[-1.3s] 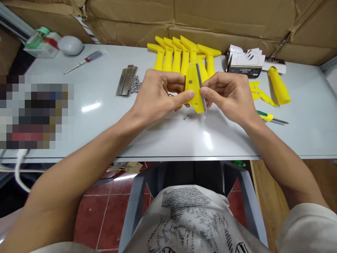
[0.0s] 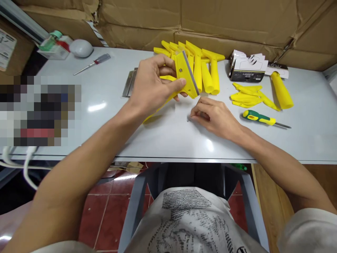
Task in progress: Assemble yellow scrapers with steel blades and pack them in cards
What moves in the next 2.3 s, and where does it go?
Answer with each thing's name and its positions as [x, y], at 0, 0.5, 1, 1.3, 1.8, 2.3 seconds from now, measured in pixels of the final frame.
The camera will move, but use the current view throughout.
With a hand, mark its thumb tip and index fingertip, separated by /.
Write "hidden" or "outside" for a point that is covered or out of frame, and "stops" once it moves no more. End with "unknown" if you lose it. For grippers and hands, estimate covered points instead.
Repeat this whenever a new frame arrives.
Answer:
yellow scraper with steel blade: [176, 84] [190, 99] [186, 100] [187, 100] [187, 102] [188, 97]
small steel screw: [190, 116] [199, 90] hidden hidden hidden hidden
left hand: [199, 84]/[181, 75] [219, 98]/[195, 92] [214, 97]/[195, 94] [215, 98]/[197, 95] [213, 97]/[198, 93] unknown
right hand: [194, 115]/[191, 118] [197, 88]/[198, 91] [200, 89]/[207, 82] [202, 90]/[204, 77] [200, 89]/[204, 93] [205, 93]/[199, 88]

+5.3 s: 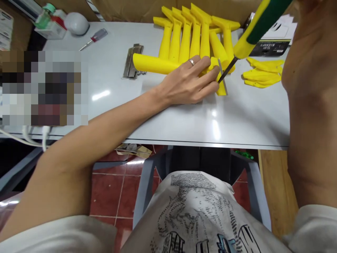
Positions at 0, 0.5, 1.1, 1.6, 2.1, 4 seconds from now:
green and yellow screwdriver: hidden hidden [280, 15] hidden hidden [298, 10]
left hand: [205, 82]/[209, 86] [210, 87]/[208, 91] [203, 89]/[207, 92] [206, 86]/[209, 89] [205, 87]/[208, 92] [200, 72]/[213, 72]

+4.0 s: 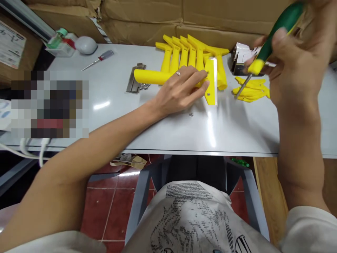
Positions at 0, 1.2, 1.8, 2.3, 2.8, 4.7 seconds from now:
yellow scraper with steel blade: [179, 79] [187, 95] [193, 101] stops
green and yellow screwdriver: [265, 52] [274, 49] [253, 59] [238, 70] [222, 75] hidden
left hand: [196, 87]/[208, 86] [202, 104]/[212, 105] [200, 105]/[206, 99] [201, 104]/[207, 99] [202, 105]/[207, 103] [201, 104]/[207, 102]
right hand: [264, 33]/[277, 10] [262, 47]/outside [236, 64]/outside [219, 82]/[250, 37] [224, 85]/[217, 38] unknown

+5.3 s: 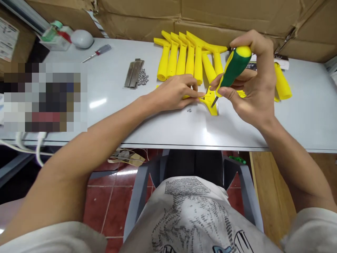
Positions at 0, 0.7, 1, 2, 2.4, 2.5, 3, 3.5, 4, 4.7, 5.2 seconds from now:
yellow scraper with steel blade: [190, 95] [189, 98] [190, 98] [188, 75] [185, 77] [186, 79] [175, 70] [164, 57] [170, 76] stops
green and yellow screwdriver: [230, 74] [235, 76] [228, 80] [236, 103] stops
small steel screw: hidden hidden hidden hidden hidden hidden hidden [190, 111] [216, 86] [212, 94] hidden
left hand: [200, 100]/[205, 98] [201, 101]/[203, 99] [200, 102]/[203, 101] [195, 85]/[206, 77] [195, 88]/[207, 81] [195, 89]/[208, 80] [189, 77]/[195, 61] [192, 65]/[184, 48] [199, 94]/[205, 86] [205, 98]/[203, 88] [202, 96]/[204, 84]
right hand: [215, 85]/[224, 46] [218, 81]/[242, 41] [204, 90]/[211, 46] [211, 72]/[222, 74] [210, 76]/[221, 78] [214, 73]/[220, 77] [209, 80]/[217, 98] [200, 108]/[193, 112] [217, 82]/[217, 82] [212, 94]/[209, 97] [219, 107]/[209, 95]

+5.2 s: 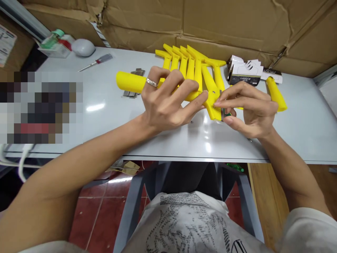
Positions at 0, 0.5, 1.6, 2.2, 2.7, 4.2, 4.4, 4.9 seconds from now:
yellow scraper with steel blade: [173, 90] [173, 89] [182, 101] [181, 100] [184, 104] [174, 104] [173, 103] [177, 106]
left hand: [202, 108]/[204, 95] [200, 108]/[204, 95] [210, 104]/[202, 98] [205, 102]/[202, 99] [210, 105]/[201, 101] [204, 104]/[195, 112] [204, 103]/[195, 112] [206, 100]/[197, 108]
right hand: [219, 121]/[210, 108] [220, 123]/[211, 115] [221, 100]/[215, 98] [211, 100]/[215, 85] [210, 100]/[211, 99] [209, 107]/[215, 106] [208, 109]/[214, 106] [222, 94]/[220, 96]

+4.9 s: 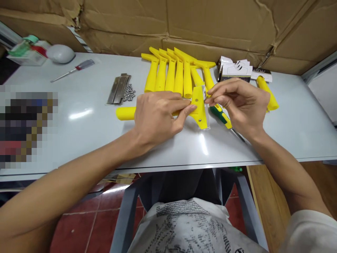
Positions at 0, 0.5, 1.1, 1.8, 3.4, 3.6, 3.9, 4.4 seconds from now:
yellow scraper with steel blade: [165, 112] [166, 114] [162, 110] [164, 107] [154, 98] [154, 99] [151, 103] [151, 102]
small steel screw: [205, 102] [200, 104] [200, 105] [200, 106] [208, 103] [202, 112] [200, 113] hidden
left hand: [195, 104]/[188, 112] [199, 109]/[189, 117] [198, 106]/[190, 109] [199, 105]/[189, 109] [191, 114]/[187, 106] [191, 116]/[190, 112] [185, 114]/[189, 114] unknown
right hand: [211, 97]/[209, 99] [202, 102]/[199, 105] [199, 100]/[201, 94] [200, 109]/[200, 91] [213, 102]/[212, 105] [204, 111]/[202, 112] [205, 113]/[197, 111] [208, 124]/[200, 122]

